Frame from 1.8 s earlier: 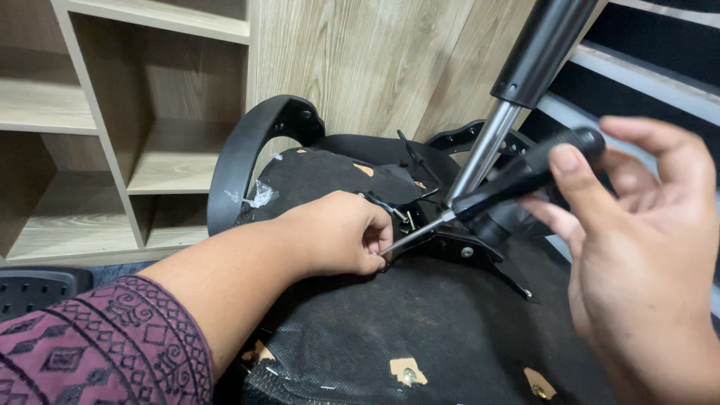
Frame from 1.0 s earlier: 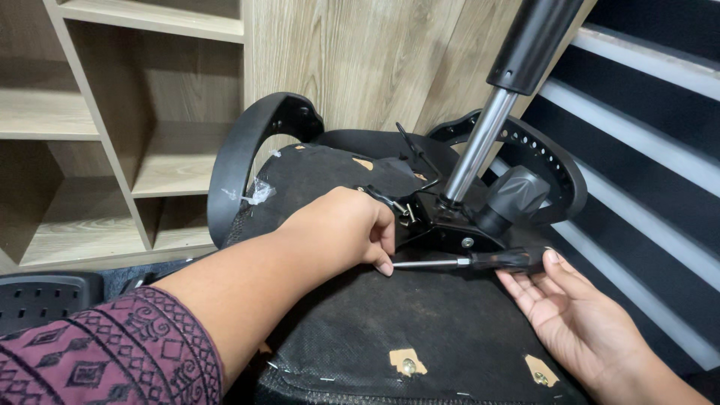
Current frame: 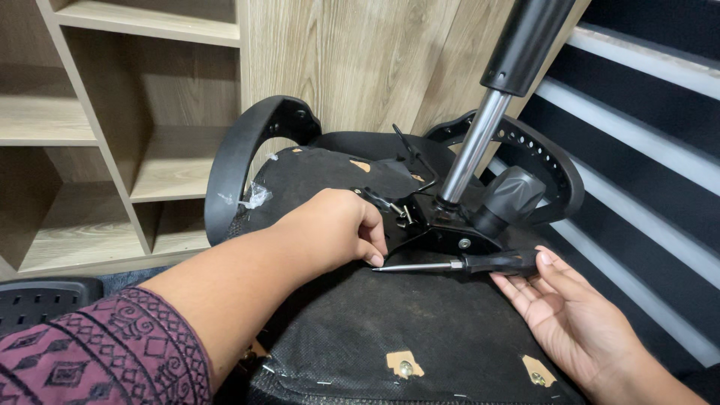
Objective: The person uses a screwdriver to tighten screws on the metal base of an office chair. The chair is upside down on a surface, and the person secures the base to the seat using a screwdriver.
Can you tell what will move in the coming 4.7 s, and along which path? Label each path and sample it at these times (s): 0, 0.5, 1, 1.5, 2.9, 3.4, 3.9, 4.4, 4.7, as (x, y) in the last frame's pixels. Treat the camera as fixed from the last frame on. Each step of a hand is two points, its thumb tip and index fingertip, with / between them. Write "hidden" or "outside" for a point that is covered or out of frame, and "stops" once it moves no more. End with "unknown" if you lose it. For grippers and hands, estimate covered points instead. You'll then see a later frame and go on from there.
black-handled screwdriver: (461, 264) (462, 265) (461, 264) (462, 264) (460, 264) (461, 265) (458, 262) (492, 241) (493, 195)
left hand: (378, 265)/(377, 254) (378, 259)/(376, 251) (381, 257)/(382, 246) (373, 247)/(376, 247) (378, 255)/(380, 249) (375, 257)/(372, 250) (377, 263)/(374, 253) (367, 261)/(370, 248) (364, 260)/(370, 243)
right hand: (544, 254)/(525, 249) (545, 257)/(525, 250) (544, 256)/(525, 248) (544, 256)/(527, 250) (544, 255)/(527, 250) (542, 255)/(523, 249) (541, 254)/(522, 247) (567, 210)/(574, 194) (559, 148)/(594, 118)

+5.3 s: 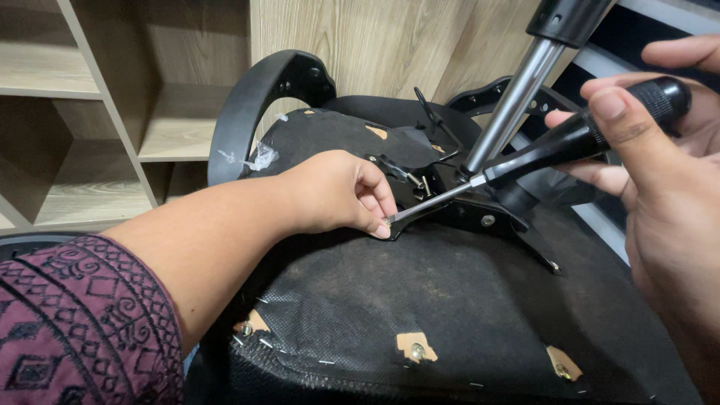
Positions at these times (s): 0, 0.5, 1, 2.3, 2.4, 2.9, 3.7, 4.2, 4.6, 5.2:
black-handled screwdriver: (534, 158) (535, 157) (536, 156) (522, 135) (522, 133) (544, 129) (537, 141) (530, 144) (500, 116) (463, 116)
left hand: (383, 237)/(388, 220) (384, 238)/(390, 221) (386, 239)/(392, 221) (387, 231)/(389, 215) (385, 226)/(385, 213) (384, 219)/(380, 208) (386, 234)/(386, 216) (387, 240)/(389, 223) (390, 239)/(381, 222) (377, 246)/(382, 232)
right hand: (612, 98)/(650, 51) (616, 93)/(644, 51) (613, 94)/(640, 53) (593, 80)/(604, 44) (593, 79)/(608, 45) (627, 78)/(649, 42) (622, 85)/(653, 37) (592, 89)/(637, 44) (593, 34)/outside (505, 30)/outside

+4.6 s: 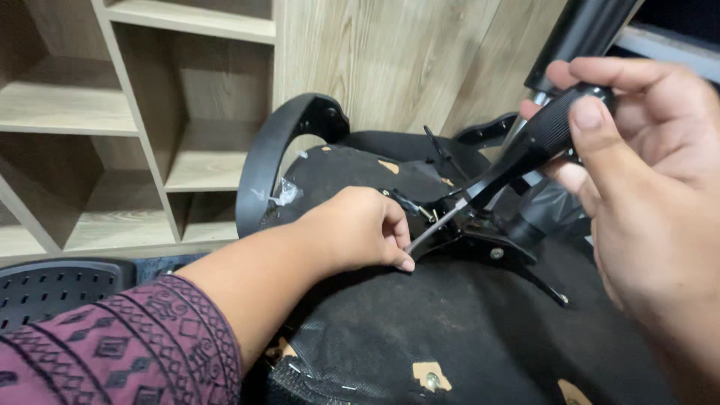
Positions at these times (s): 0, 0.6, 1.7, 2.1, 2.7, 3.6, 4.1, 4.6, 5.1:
black-handled screwdriver: (506, 169) (475, 170) (473, 163) (470, 157) (475, 158) (450, 153) (452, 153) (457, 153) (465, 149)
right hand: (583, 108)/(592, 73) (509, 105)/(530, 65) (538, 84)/(538, 43) (520, 84)/(533, 43) (545, 72)/(548, 61) (497, 78)/(511, 50) (515, 68)/(515, 50) (488, 65)/(503, 45) (517, 68)/(511, 39)

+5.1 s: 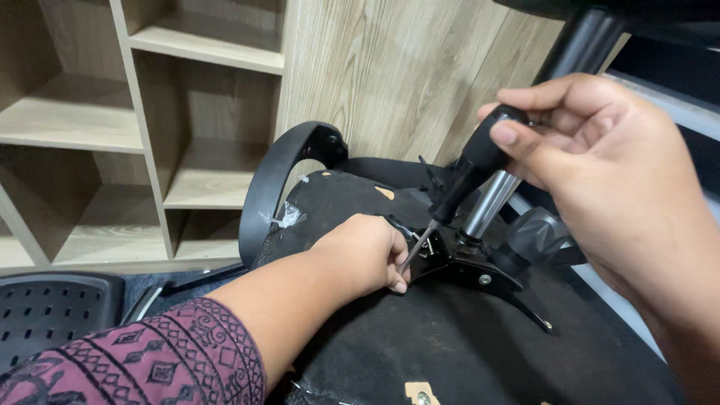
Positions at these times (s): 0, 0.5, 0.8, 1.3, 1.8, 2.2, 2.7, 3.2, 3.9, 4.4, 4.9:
right hand: (502, 128)/(498, 103) (464, 134)/(494, 120) (486, 141)/(475, 100) (481, 137)/(463, 95) (453, 133)/(473, 109) (492, 126)/(481, 103) (508, 135)/(491, 103) (458, 122)/(481, 108) (490, 124)/(487, 104) (485, 123)/(493, 112) (481, 129)/(506, 122)

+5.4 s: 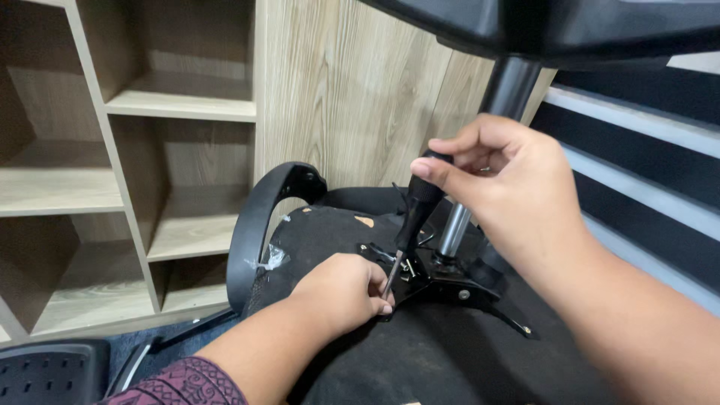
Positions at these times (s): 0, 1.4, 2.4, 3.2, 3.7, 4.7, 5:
black-handled screwdriver: (414, 223) (416, 226) (414, 225) (405, 224) (401, 230) (416, 228) (411, 236)
left hand: (384, 311)/(384, 307) (373, 317)/(373, 303) (390, 311)/(375, 307) (437, 232)/(407, 207) (430, 206)/(420, 187) (453, 183)/(430, 151) (471, 217)/(426, 148)
right hand: (424, 168)/(434, 160) (450, 153)/(450, 159) (434, 164)/(435, 161) (431, 160)/(431, 154) (434, 162)/(426, 149) (444, 170)/(444, 162) (458, 168)/(442, 149)

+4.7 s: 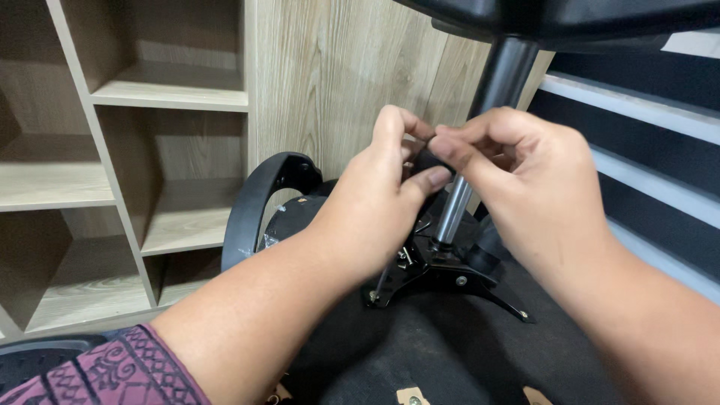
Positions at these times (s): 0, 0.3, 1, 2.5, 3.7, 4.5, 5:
black-handled screwdriver: (414, 214) (409, 222) (427, 185) (408, 220) (409, 217) (397, 215) (414, 216)
left hand: (452, 167)/(429, 134) (470, 203)/(425, 132) (480, 208)/(433, 137) (402, 281)/(397, 261) (376, 302)/(370, 294) (377, 299)/(372, 294) (383, 298)/(372, 294)
right hand: (443, 153)/(443, 146) (457, 152)/(441, 133) (450, 158)/(450, 148) (411, 189)/(440, 155) (457, 147)/(459, 149) (425, 156)/(417, 147) (426, 154)/(445, 153)

